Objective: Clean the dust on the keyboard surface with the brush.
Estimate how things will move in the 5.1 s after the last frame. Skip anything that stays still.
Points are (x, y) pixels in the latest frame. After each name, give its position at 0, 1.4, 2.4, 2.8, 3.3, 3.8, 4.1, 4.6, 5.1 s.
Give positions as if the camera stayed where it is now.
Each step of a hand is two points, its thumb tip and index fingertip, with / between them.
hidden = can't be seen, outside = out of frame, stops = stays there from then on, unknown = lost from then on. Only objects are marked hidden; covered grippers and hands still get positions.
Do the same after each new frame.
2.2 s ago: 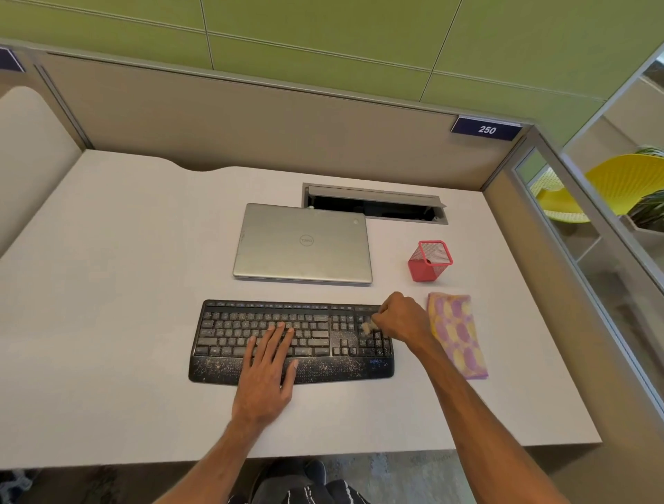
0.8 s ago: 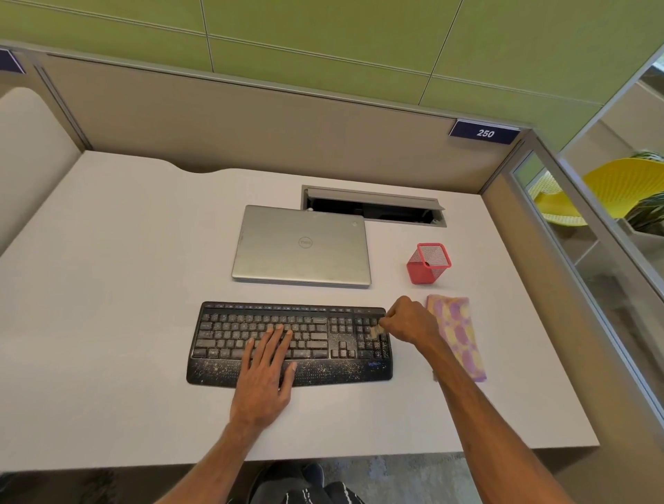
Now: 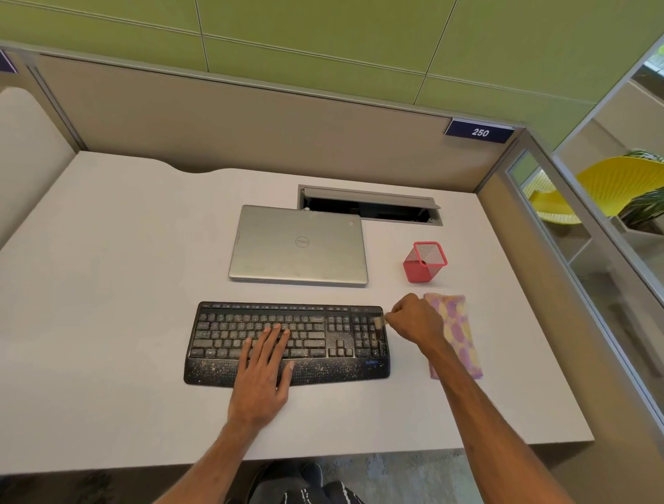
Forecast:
small flat cleaning brush: (384, 320) (371, 328) (386, 319) (386, 319) (388, 330) (391, 337) (390, 325) (394, 333) (385, 333)
right hand: (390, 317)/(397, 321) (377, 321)/(379, 317) (395, 315)/(394, 317) (398, 320)/(398, 324) (391, 323)/(395, 324) (398, 332)/(400, 332) (397, 323)/(398, 327) (407, 330)/(402, 327) (396, 325)/(391, 322)

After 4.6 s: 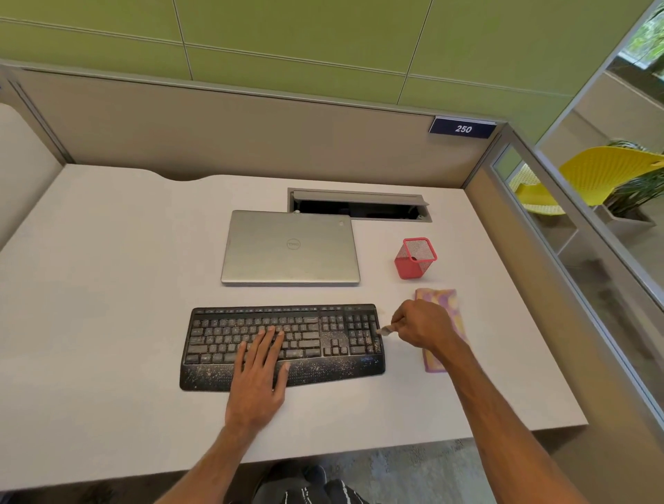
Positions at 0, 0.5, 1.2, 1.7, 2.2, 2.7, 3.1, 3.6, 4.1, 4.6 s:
small flat cleaning brush: (387, 329) (379, 330) (373, 332) (369, 329) (370, 322) (369, 329) (369, 329) (370, 318) (361, 332) (364, 317)
right hand: (399, 325)/(395, 323) (388, 321)/(384, 318) (374, 324)/(372, 324) (368, 326)/(369, 325) (377, 316)/(380, 319) (377, 326)/(381, 330) (376, 323)/(378, 327) (377, 315)/(379, 316) (371, 325)/(370, 328) (371, 315)/(372, 316)

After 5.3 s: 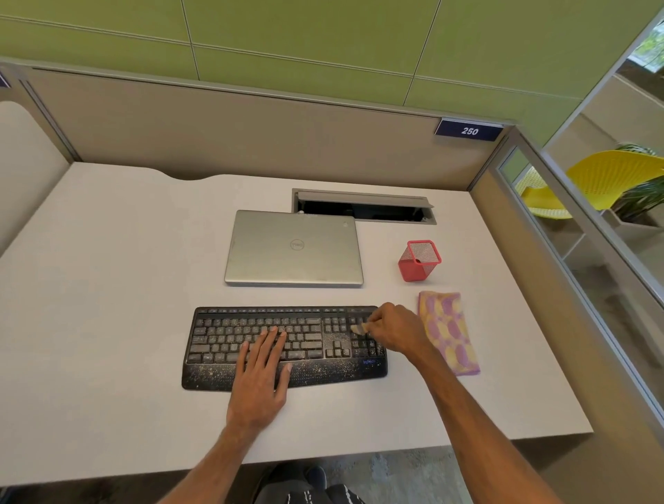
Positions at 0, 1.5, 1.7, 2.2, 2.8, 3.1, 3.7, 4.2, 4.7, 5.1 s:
small flat cleaning brush: (363, 328) (383, 328) (379, 333) (348, 332) (358, 342) (362, 344) (371, 335) (377, 341) (367, 331) (370, 329)
right hand: (366, 324)/(370, 327) (384, 321)/(389, 317) (381, 327)/(383, 325) (349, 323)/(350, 323) (361, 334)/(363, 333) (365, 339)/(367, 340) (373, 329)/(378, 331) (378, 335)/(382, 336) (374, 327)/(378, 326) (374, 326)/(379, 325)

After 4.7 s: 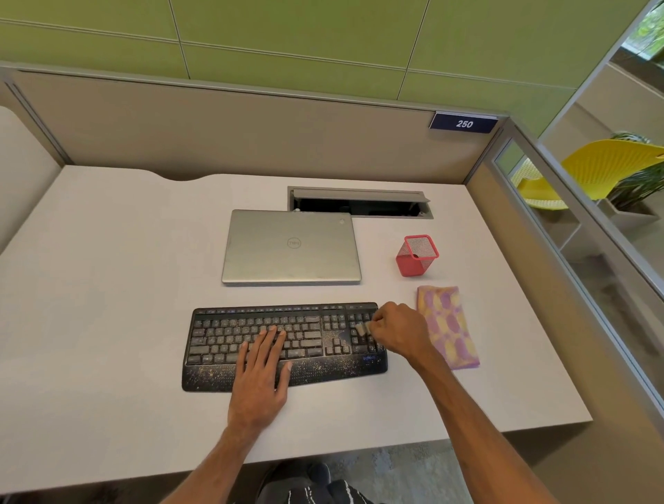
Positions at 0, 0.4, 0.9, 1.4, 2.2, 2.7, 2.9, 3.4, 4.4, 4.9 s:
small flat cleaning brush: (366, 327) (369, 325) (374, 341) (361, 332) (378, 327) (382, 327) (382, 348) (388, 328) (385, 333) (375, 339)
right hand: (373, 324)/(377, 323) (373, 322)/(377, 321) (382, 336)/(383, 339) (368, 324)/(368, 323) (384, 321)/(391, 328) (392, 323)/(392, 328) (389, 340)/(392, 340) (392, 321)/(395, 323) (386, 328)/(395, 338) (374, 336)/(379, 337)

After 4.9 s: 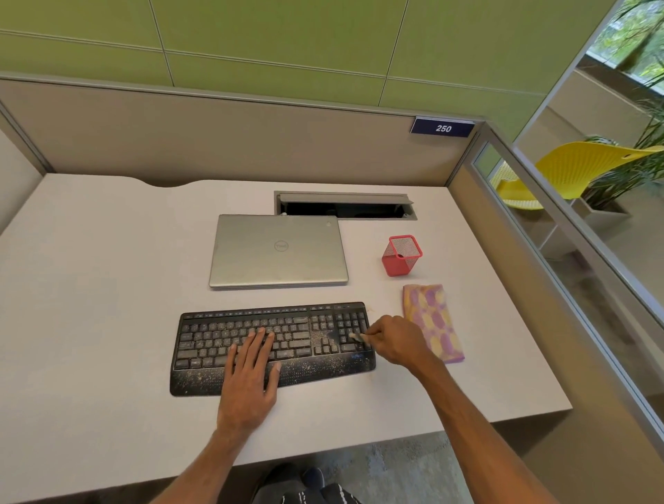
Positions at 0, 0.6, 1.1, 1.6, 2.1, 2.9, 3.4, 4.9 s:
small flat cleaning brush: (362, 337) (362, 340) (360, 325) (363, 332) (367, 343) (355, 345) (348, 357) (353, 352)
right hand: (361, 334)/(366, 335) (372, 336)/(375, 340) (368, 323)/(372, 324) (366, 328)/(372, 332) (372, 341)/(377, 341) (360, 345)/(364, 342) (350, 349)/(355, 349) (359, 345)/(364, 347)

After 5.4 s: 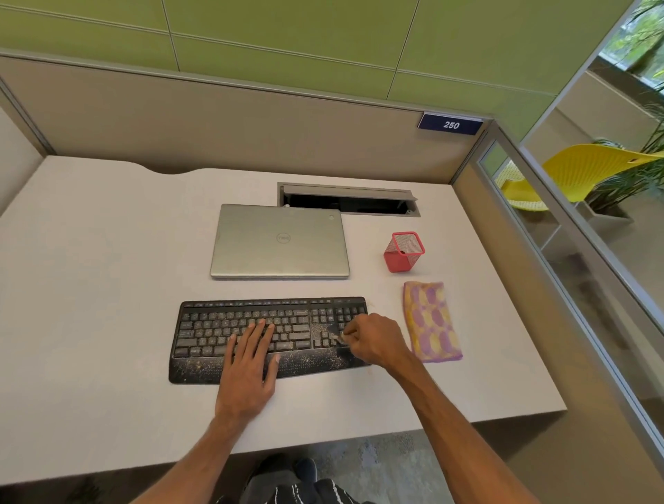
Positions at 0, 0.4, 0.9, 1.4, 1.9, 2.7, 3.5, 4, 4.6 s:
small flat cleaning brush: (342, 336) (340, 302) (339, 304) (338, 311) (340, 303) (332, 301) (330, 304) (331, 309) (325, 304)
right hand: (346, 332)/(346, 330) (347, 300)/(345, 305) (341, 301)/(344, 304) (341, 306)/(340, 306) (349, 299)/(347, 303) (341, 298)/(340, 299) (336, 304)/(336, 305) (330, 303)/(330, 301) (326, 295)/(331, 299)

